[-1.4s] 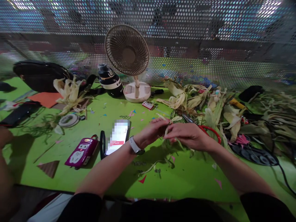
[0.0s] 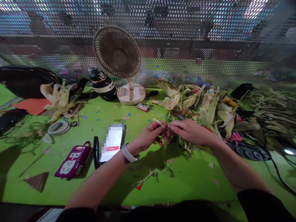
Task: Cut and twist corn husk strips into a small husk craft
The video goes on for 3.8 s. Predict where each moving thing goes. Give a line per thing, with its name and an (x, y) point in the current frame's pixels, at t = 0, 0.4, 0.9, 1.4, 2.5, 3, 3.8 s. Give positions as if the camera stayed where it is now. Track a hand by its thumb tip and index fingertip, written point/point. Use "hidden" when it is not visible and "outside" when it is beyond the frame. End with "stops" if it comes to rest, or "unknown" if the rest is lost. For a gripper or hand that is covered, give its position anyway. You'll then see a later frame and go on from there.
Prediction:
small pale corn husk craft: (164, 125) (162, 122) (161, 125) (161, 125) (169, 130) (160, 119) (163, 132)
left hand: (170, 126)/(168, 130) (164, 122)/(164, 128) (166, 126)/(166, 131) (168, 126)/(166, 132) (169, 132)/(168, 136) (161, 120)/(159, 129) (167, 135)/(167, 141)
right hand: (170, 129)/(173, 135) (170, 132)/(175, 136) (169, 130)/(171, 132) (169, 129)/(167, 128) (170, 123)/(172, 127) (166, 126)/(165, 129) (170, 126)/(167, 128)

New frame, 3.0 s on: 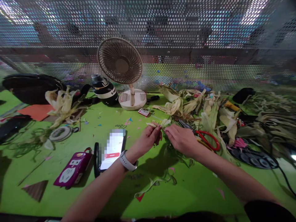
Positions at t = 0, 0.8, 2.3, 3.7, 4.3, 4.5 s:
small pale corn husk craft: (161, 125) (164, 138) (161, 135) (159, 132) (160, 129) (159, 128)
left hand: (163, 126)/(160, 136) (169, 142)/(169, 148) (163, 137)/(166, 138) (163, 133)/(164, 132) (163, 131)/(163, 137) (163, 130)/(162, 139)

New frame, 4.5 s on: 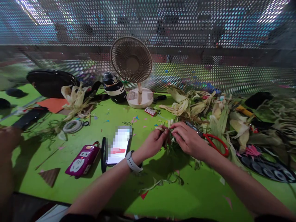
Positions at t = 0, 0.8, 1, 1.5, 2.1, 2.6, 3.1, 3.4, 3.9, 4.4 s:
small pale corn husk craft: (166, 128) (165, 127) (165, 126) (166, 128) (167, 128) (168, 128) (166, 127) (165, 126) (166, 125) (170, 136)
left hand: (170, 130)/(169, 139) (170, 129)/(169, 134) (168, 127)/(167, 131) (169, 131)/(168, 131) (168, 127)/(167, 127) (170, 128)/(168, 131) (169, 127)/(166, 131) (168, 126)/(166, 130) (168, 127)/(167, 129) (168, 143)/(174, 143)
right hand: (174, 134)/(172, 137) (174, 134)/(172, 136) (174, 130)/(174, 133) (171, 137)/(171, 140) (171, 136)/(169, 131) (175, 131)/(171, 125) (174, 128)/(173, 131) (173, 128)/(174, 132) (172, 133)/(170, 133) (175, 137)/(173, 138)

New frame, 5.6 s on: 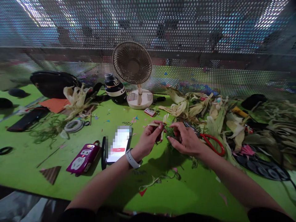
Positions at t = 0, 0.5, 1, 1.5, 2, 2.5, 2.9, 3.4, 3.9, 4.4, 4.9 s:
small pale corn husk craft: (163, 124) (166, 126) (168, 135) (166, 131) (165, 131) (167, 131) (165, 141) (164, 150) (163, 146) (161, 143) (161, 142)
tangled green twine: (173, 134) (174, 135) (175, 133) (174, 134) (174, 135) (176, 136) (178, 134) (179, 135) (179, 133) (175, 132) (175, 131)
left hand: (165, 125)/(163, 124) (168, 128)/(167, 127) (174, 136)/(172, 137) (169, 130)/(167, 131) (169, 129)/(167, 130) (170, 135)/(169, 134) (168, 146)/(167, 143) (166, 153)/(167, 147) (167, 152)/(166, 149) (162, 147)/(161, 146) (162, 148)/(161, 146)
right hand: (169, 137)/(169, 128) (176, 128)/(172, 130) (176, 133)/(169, 125) (176, 125)/(178, 126) (170, 134)/(173, 139) (170, 132)/(171, 137) (164, 134)/(168, 139) (164, 137)/(167, 143) (163, 139)/(165, 145) (165, 141)/(167, 143) (162, 142)/(159, 138)

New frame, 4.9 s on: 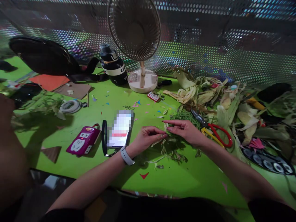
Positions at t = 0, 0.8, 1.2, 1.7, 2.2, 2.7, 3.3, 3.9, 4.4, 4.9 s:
small pale corn husk craft: (166, 130) (166, 128) (164, 132) (165, 133) (165, 136) (163, 139) (164, 138) (164, 135) stops
tangled green twine: (182, 120) (183, 121) (182, 124) (181, 124) (181, 123) (177, 133) (175, 131) (180, 123) stops
left hand: (166, 137)/(165, 134) (165, 133)/(164, 131) (161, 135)/(165, 135) (160, 139)/(166, 140) (163, 136)/(163, 137) (165, 139)/(161, 135) (165, 136)/(164, 139) (164, 135)/(163, 139) (163, 136)/(164, 139) (161, 136)/(163, 137)
right hand: (167, 130)/(162, 126) (166, 138)/(170, 141) (166, 139)/(168, 142) (169, 141)/(169, 142) (168, 139)/(168, 137) (167, 127)/(165, 125) (167, 121)/(162, 114) (168, 137)/(165, 134) (167, 134)/(166, 135) (166, 141)/(165, 141)

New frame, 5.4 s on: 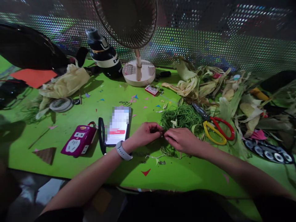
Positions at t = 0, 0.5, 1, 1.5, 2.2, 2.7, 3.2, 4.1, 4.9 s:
right hand: (166, 139)/(165, 139) (166, 138)/(165, 132) (165, 137)/(163, 131) (164, 137)/(161, 131) (164, 137)/(160, 132) (164, 137)/(160, 132) (164, 137)/(159, 132) (164, 137)/(160, 134) (165, 136)/(161, 135)

